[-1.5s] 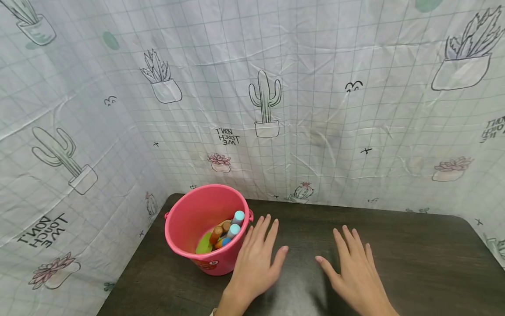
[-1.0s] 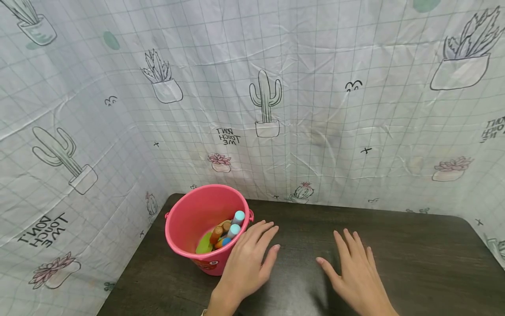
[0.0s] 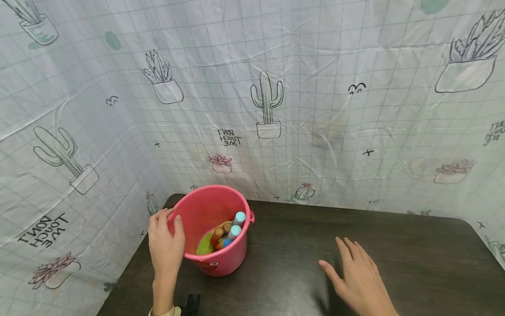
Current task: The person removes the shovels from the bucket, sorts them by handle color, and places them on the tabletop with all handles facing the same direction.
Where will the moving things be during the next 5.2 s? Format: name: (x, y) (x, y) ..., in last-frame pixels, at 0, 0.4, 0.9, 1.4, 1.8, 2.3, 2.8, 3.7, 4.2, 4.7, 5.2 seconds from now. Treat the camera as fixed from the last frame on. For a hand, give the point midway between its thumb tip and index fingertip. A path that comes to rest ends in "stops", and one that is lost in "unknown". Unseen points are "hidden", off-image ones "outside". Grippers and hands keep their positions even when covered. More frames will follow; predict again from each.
right hand: (336, 248) (337, 249) (336, 250) (336, 249) (336, 239) (329, 230) (304, 221) (274, 219) (238, 215) (213, 215) (210, 218)

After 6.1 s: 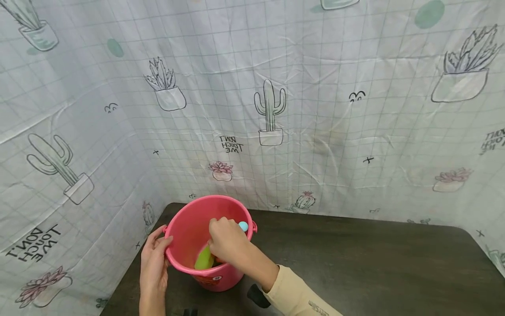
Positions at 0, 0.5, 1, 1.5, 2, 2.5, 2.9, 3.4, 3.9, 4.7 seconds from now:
pointed green shovel with wooden handle: (206, 255) (206, 255) (206, 255) (205, 256) (202, 259) (201, 261) (200, 261) (206, 248) (210, 235) (250, 203)
right hand: (223, 241) (223, 254) (220, 249) (220, 239) (209, 248) (206, 255) (208, 252) (219, 240) (242, 224) (271, 222)

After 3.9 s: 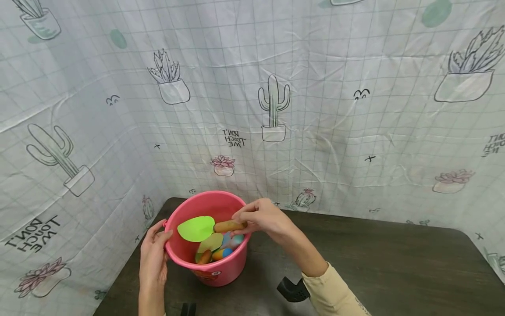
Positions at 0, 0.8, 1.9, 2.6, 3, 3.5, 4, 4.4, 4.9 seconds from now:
pointed green shovel with wooden handle: (211, 228) (252, 199) (297, 221) (316, 228) (320, 233) stops
right hand: (243, 219) (272, 218) (305, 240) (323, 244) (327, 248) stops

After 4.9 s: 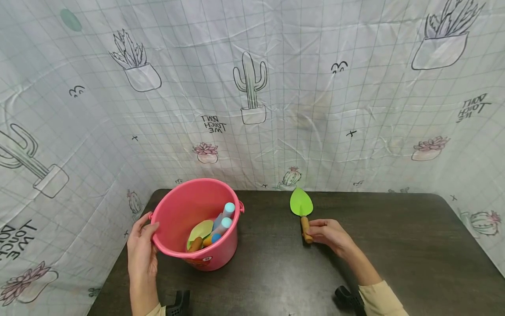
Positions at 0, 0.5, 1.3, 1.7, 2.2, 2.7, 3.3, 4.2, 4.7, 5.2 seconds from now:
pointed green shovel with wooden handle: (304, 215) (303, 217) (290, 214) stops
right hand: (314, 227) (316, 230) (309, 194) (258, 178) (233, 184) (215, 195) (204, 206) (195, 221) (194, 231) (195, 241)

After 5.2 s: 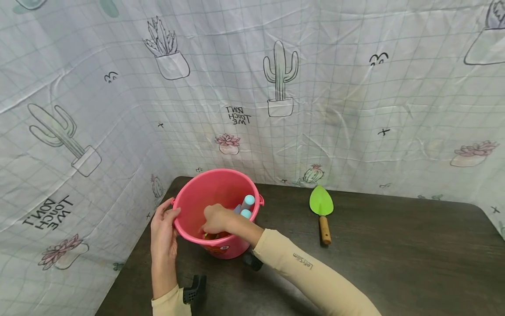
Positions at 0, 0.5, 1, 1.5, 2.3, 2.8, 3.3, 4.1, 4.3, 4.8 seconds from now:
broad pale green shovel with wooden handle: (211, 235) (211, 235) (205, 233) (212, 220) (219, 201) (226, 186) (248, 166) (303, 157) (320, 159) (342, 168)
right hand: (214, 230) (215, 231) (216, 226) (221, 216) (230, 205) (239, 196) (259, 182) (312, 172) (327, 173) (350, 181)

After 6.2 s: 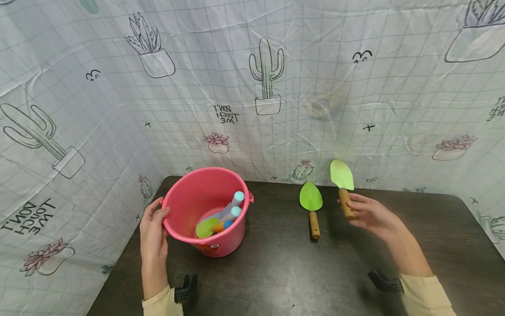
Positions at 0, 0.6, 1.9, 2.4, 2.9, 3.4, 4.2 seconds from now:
broad pale green shovel with wooden handle: (343, 189) (343, 192) (351, 203) (351, 207) stops
right hand: (353, 198) (357, 202) (359, 211) (359, 214) (360, 217) stops

